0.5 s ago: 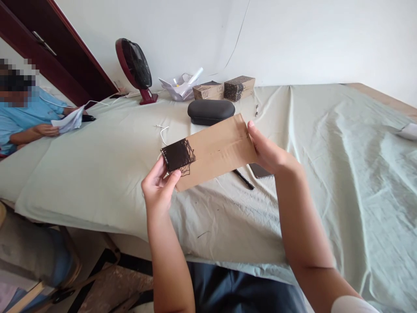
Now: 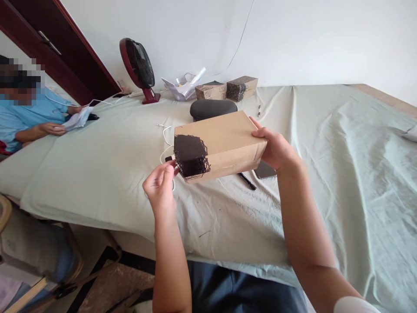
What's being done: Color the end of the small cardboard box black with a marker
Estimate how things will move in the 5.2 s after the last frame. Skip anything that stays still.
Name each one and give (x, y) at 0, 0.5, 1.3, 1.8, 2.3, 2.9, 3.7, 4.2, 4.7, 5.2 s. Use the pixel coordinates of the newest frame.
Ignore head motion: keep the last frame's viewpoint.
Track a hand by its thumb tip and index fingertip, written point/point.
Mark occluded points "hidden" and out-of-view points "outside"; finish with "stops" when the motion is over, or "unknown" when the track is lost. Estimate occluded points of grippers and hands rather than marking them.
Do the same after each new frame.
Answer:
small cardboard box with black-colored end: (220, 146) (217, 144) (221, 159) (218, 152) (217, 159) (215, 160) (206, 163) (189, 173) stops
left hand: (171, 164)/(173, 164) (184, 165)/(176, 169) (197, 176)/(191, 159) (193, 171)/(188, 153) (199, 191)/(178, 149) (198, 192)/(196, 156) (195, 179)/(169, 153) (138, 184)/(143, 180) (140, 199)/(147, 174) (126, 193)/(144, 170)
right hand: (249, 131)/(245, 118) (255, 125)/(241, 114) (258, 129)/(249, 125) (250, 137)/(241, 128) (246, 137)/(243, 142) (242, 139)/(240, 146) (230, 159)/(239, 157) (221, 143)/(232, 170) (218, 159)/(219, 158) (228, 173)/(212, 183)

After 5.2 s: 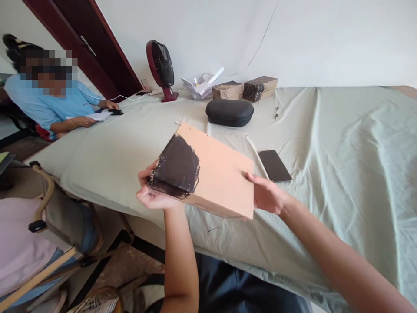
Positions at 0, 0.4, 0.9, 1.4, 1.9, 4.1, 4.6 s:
small cardboard box with black-colored end: (203, 172) (235, 163) (241, 164) (233, 176) (230, 182) hidden (215, 183)
left hand: (147, 182)/(163, 163) (189, 173)/(195, 159) (205, 177)/(201, 171) (189, 180)/(198, 163) (192, 186)/(193, 161) unknown
right hand: (242, 173)/(224, 181) (255, 184)/(260, 155) (254, 196)/(271, 155) (268, 186)/(245, 176) (268, 187)/(252, 171) (256, 180)/(254, 181) (253, 185)/(251, 182)

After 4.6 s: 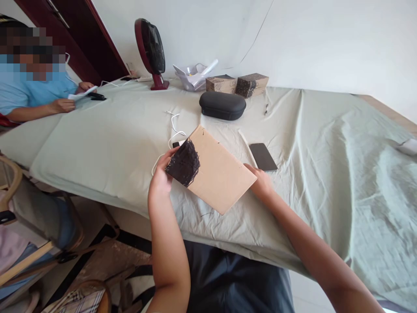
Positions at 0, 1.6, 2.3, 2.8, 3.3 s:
small cardboard box with black-colored end: (210, 170) (209, 169) (214, 162) (215, 168) (216, 180)
black marker: hidden (242, 164) (243, 160) (264, 171) (260, 194)
left hand: (172, 154)/(178, 149) (181, 156)/(184, 147) (219, 161)/(175, 143) (219, 160)/(192, 139) (223, 185)/(190, 139)
right hand: (245, 173)/(242, 172) (209, 159)/(209, 156) (221, 148)/(222, 152) (224, 159)/(228, 165) (213, 172)/(218, 179)

